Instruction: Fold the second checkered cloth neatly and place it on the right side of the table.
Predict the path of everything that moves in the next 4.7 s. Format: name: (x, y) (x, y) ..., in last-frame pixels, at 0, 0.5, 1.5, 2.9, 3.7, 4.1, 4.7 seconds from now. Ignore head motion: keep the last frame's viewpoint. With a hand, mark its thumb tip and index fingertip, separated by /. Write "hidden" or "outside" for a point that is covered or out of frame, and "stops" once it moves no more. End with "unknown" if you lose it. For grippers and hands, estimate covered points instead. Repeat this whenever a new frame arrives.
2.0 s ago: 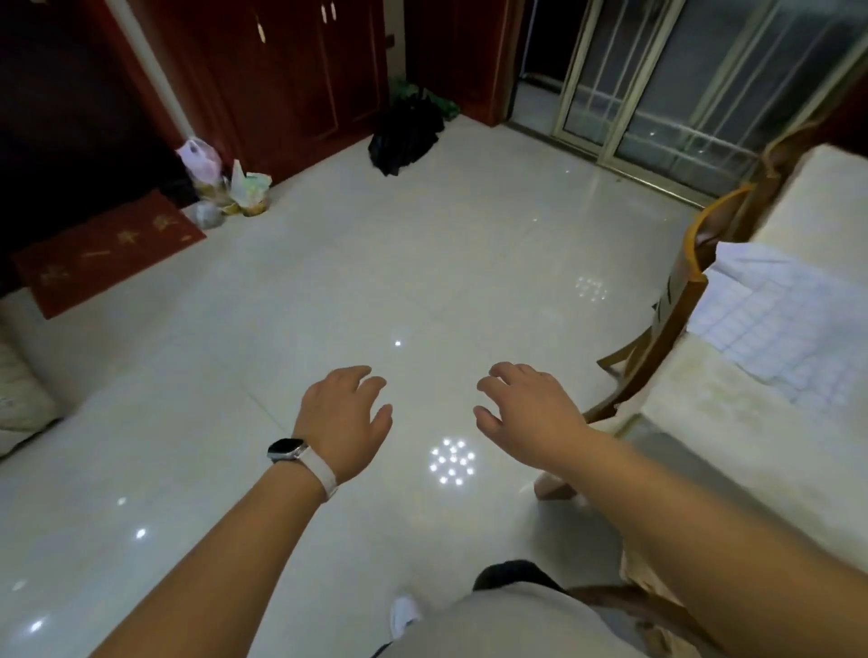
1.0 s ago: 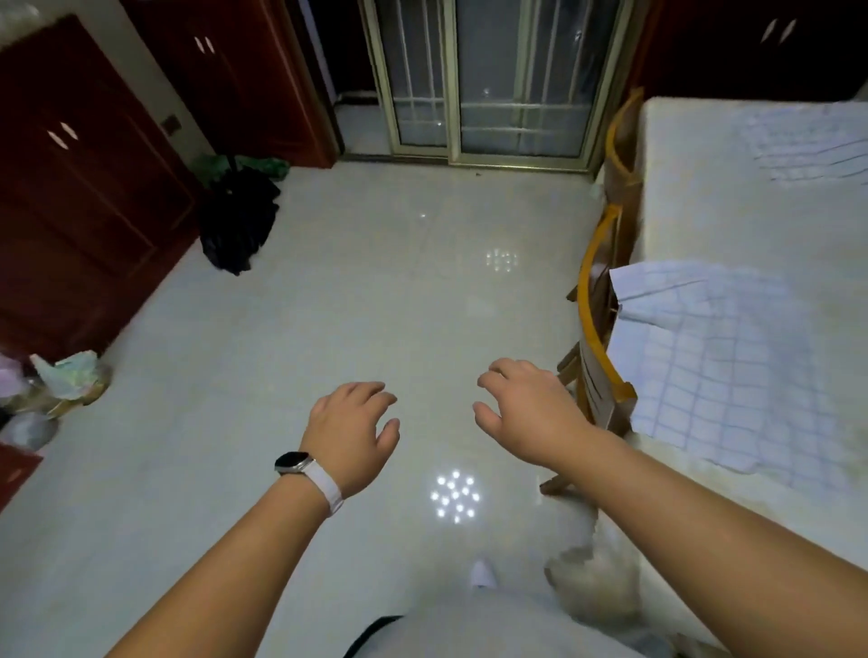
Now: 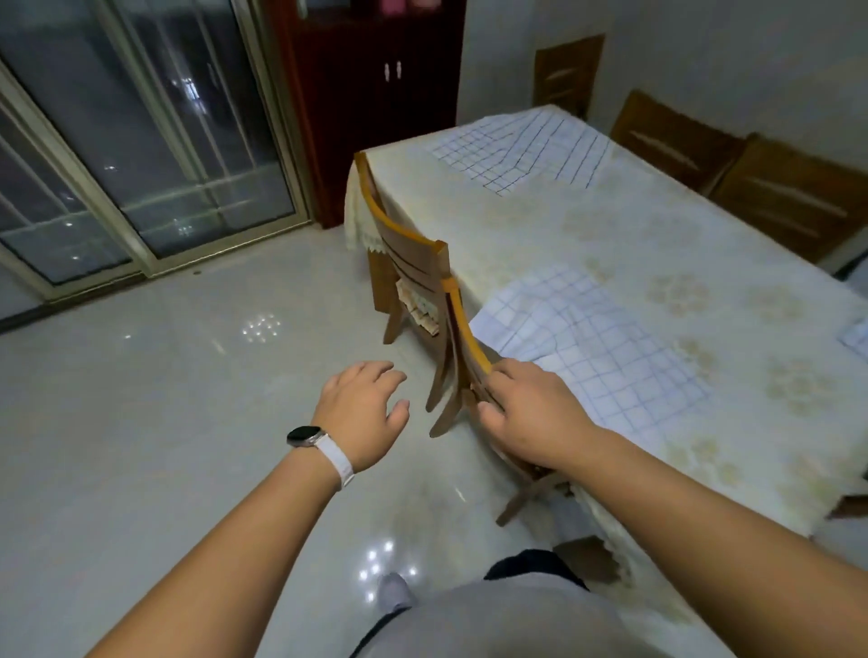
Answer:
white checkered cloth: (583, 350) (583, 350) (583, 350) (575, 354) (607, 337) (602, 343) (599, 345)
left hand: (404, 397)/(403, 372) (460, 351)/(462, 335) (556, 294)/(550, 292) (566, 261)/(563, 260) (619, 296)/(617, 298) (599, 313)/(614, 308) (631, 282)/(641, 279)
right hand: (481, 403)/(490, 395) (545, 363)/(551, 350) (626, 368)/(631, 370) (687, 394)/(688, 403) (656, 340)/(664, 342) (630, 349)/(643, 345) (668, 314)/(691, 312)

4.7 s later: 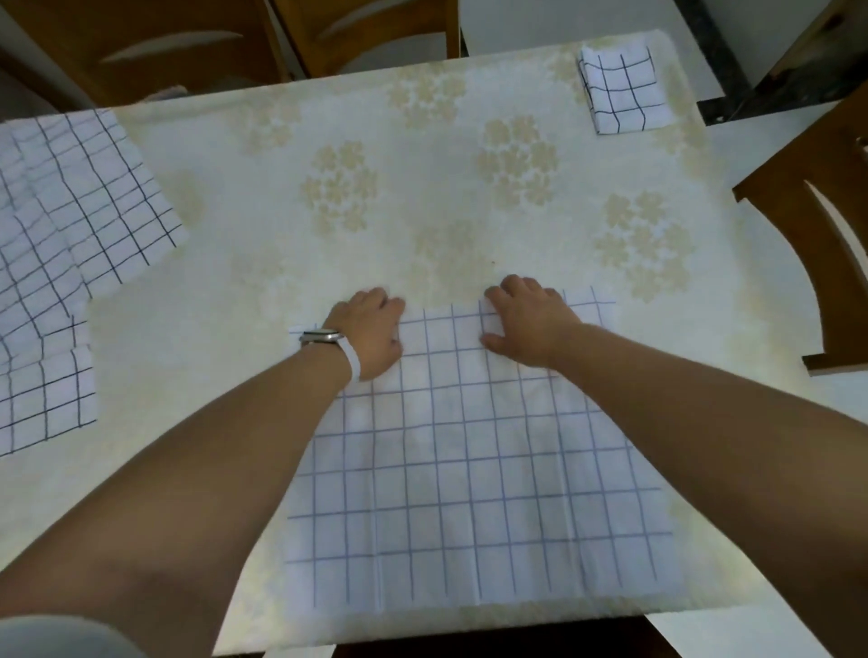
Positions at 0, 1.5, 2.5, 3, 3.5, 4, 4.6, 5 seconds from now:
white checkered cloth: (468, 448) (488, 549) (476, 510) (475, 519) (474, 511) (470, 519) (451, 553) (446, 548)
left hand: (398, 338)/(397, 309) (334, 492)/(332, 490) (337, 598)/(354, 557) (473, 534)/(461, 460) (455, 526)/(432, 441) (429, 514)/(408, 449) (304, 569)/(269, 565) (293, 568)/(303, 565)
right hand: (482, 335)/(491, 292) (622, 457)/(619, 450) (585, 595)/(555, 545) (496, 545)/(499, 476) (490, 517)/(498, 438) (479, 511)/(474, 443) (332, 516)/(294, 511) (329, 515)/(282, 507)

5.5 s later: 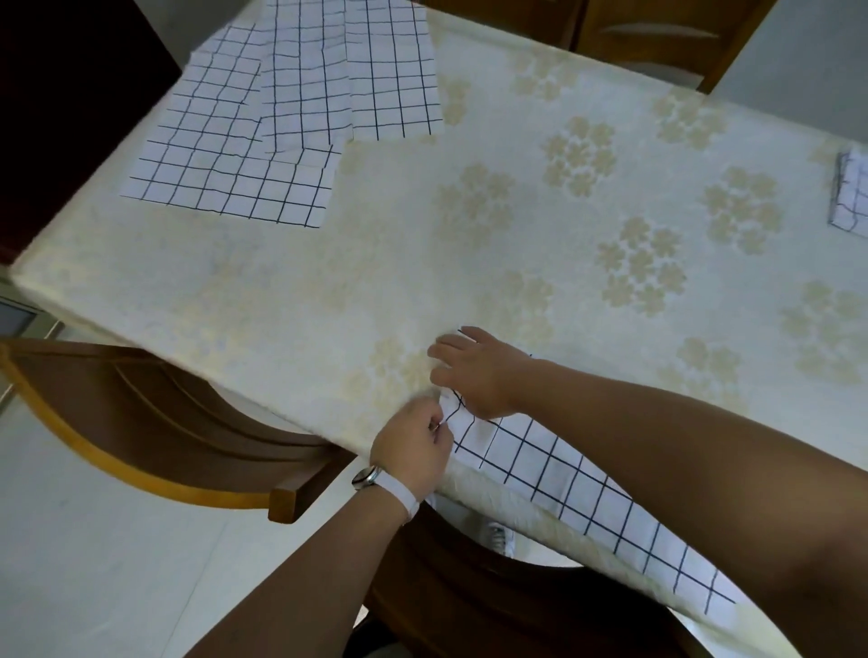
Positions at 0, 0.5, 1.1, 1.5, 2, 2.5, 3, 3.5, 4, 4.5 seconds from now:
white checkered cloth: (563, 475) (601, 493) (650, 500) (678, 508) (680, 512) (668, 512) (687, 526) (672, 516) stops
left hand: (443, 422)/(438, 426) (478, 412)/(471, 425) (617, 516)/(633, 501) (714, 585)/(720, 559) (749, 607)/(740, 582) (733, 624)/(723, 611) (700, 550)/(704, 493) (656, 537)/(650, 463) (651, 458)/(673, 423) (651, 439)/(660, 429)
right hand: (471, 391)/(439, 376) (519, 375)/(504, 374) (654, 459)/(642, 453) (729, 521)/(705, 498) (766, 544)/(735, 522) (764, 581)/(740, 544) (737, 567)/(734, 512) (710, 552)/(718, 484) (719, 512)/(733, 469) (737, 506)/(726, 479)

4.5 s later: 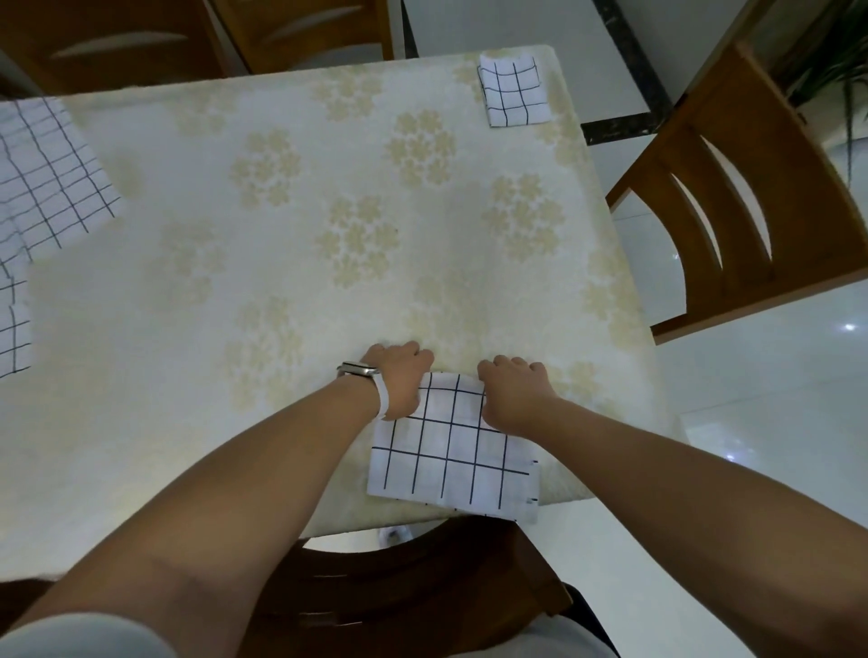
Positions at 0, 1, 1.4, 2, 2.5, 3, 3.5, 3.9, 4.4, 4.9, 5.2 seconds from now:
white checkered cloth: (452, 442) (428, 444) (444, 430) (445, 426) (444, 414) (447, 430) (447, 433) (437, 435) (445, 433) (430, 437) (447, 437)
left hand: (412, 385)/(419, 371) (367, 396)/(376, 375) (383, 405)/(379, 414) (372, 403)/(369, 408) (371, 416)/(380, 399) (356, 412)/(371, 408) (359, 418)/(372, 419) (418, 463)/(422, 407) (434, 474)/(420, 417) (382, 448)/(356, 417) (389, 452)/(383, 461)
right hand: (496, 400)/(487, 381) (478, 413)/(472, 413) (485, 383)/(483, 384) (512, 409)/(520, 408) (499, 409)/(494, 408) (524, 413)/(504, 408) (529, 409)/(512, 404) (459, 477)/(441, 428) (471, 470)/(459, 413) (437, 440)/(425, 420) (411, 442)/(378, 412)

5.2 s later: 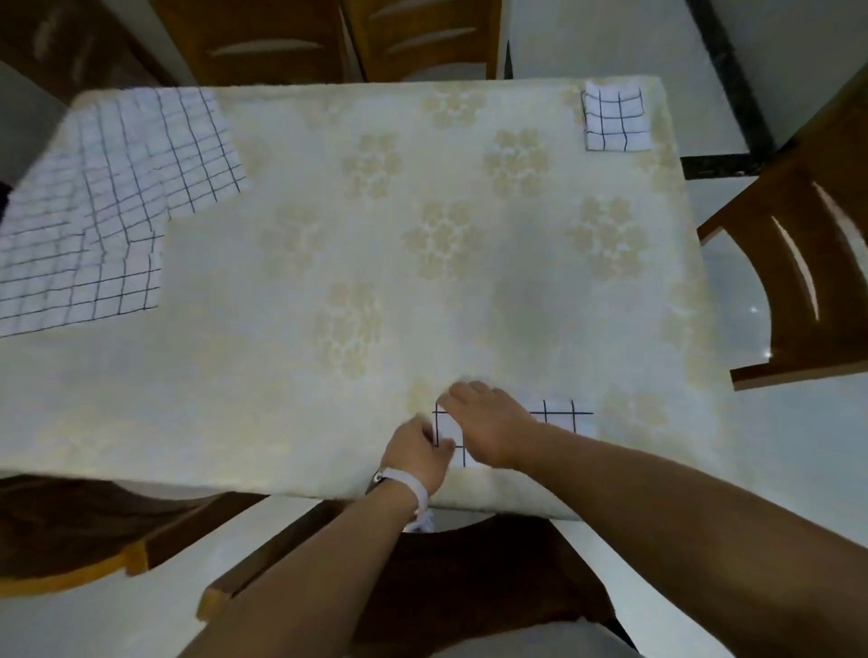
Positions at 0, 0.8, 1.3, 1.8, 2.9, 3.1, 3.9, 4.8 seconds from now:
white checkered cloth: (505, 434) (505, 430) (510, 418) (552, 411) (686, 471) (750, 482) outside outside
left hand: (447, 437)/(441, 444) (441, 429)/(433, 439) (438, 434)/(445, 429) (486, 402)/(485, 406) (596, 440)/(591, 443) (654, 441)/(653, 446) outside outside
right hand: (470, 432)/(443, 398) (507, 408)/(499, 401) (585, 417)/(582, 412) (621, 419)/(604, 398) (794, 513)/(778, 481) (863, 532)/(853, 504) outside outside

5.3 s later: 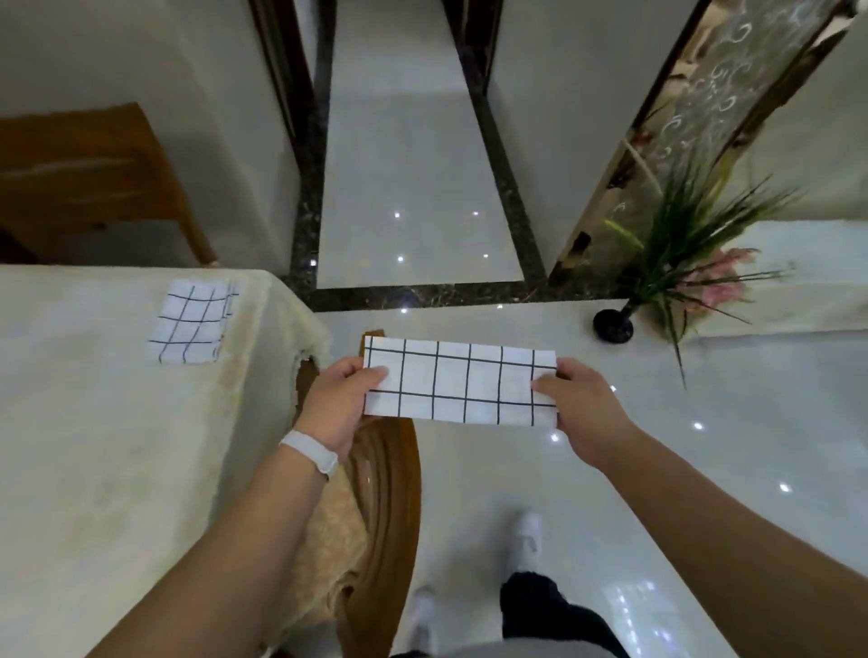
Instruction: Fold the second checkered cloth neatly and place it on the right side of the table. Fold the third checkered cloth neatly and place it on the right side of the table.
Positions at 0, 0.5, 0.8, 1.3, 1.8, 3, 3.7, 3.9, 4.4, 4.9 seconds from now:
white checkered cloth: (460, 383) (415, 292) (390, 266) (290, 265) (207, 286) (189, 308) (189, 308) (189, 308) (189, 308) hidden
left hand: (385, 370)/(387, 366) (358, 303)/(360, 302) (336, 284)/(343, 284) (248, 302)/(251, 307) (172, 334)/(173, 336) (152, 336)/(145, 353) (190, 348)/(169, 383) (235, 369)/(209, 410) (509, 585)/(497, 644) outside
right hand: (538, 385)/(527, 373) (472, 263)/(464, 257) (441, 226)/(432, 221) (326, 208)/(315, 205) (225, 226)/(217, 227) (169, 234)/(169, 234) (163, 304)/(155, 325) (205, 342)/(191, 362) (425, 527)/(414, 536) outside

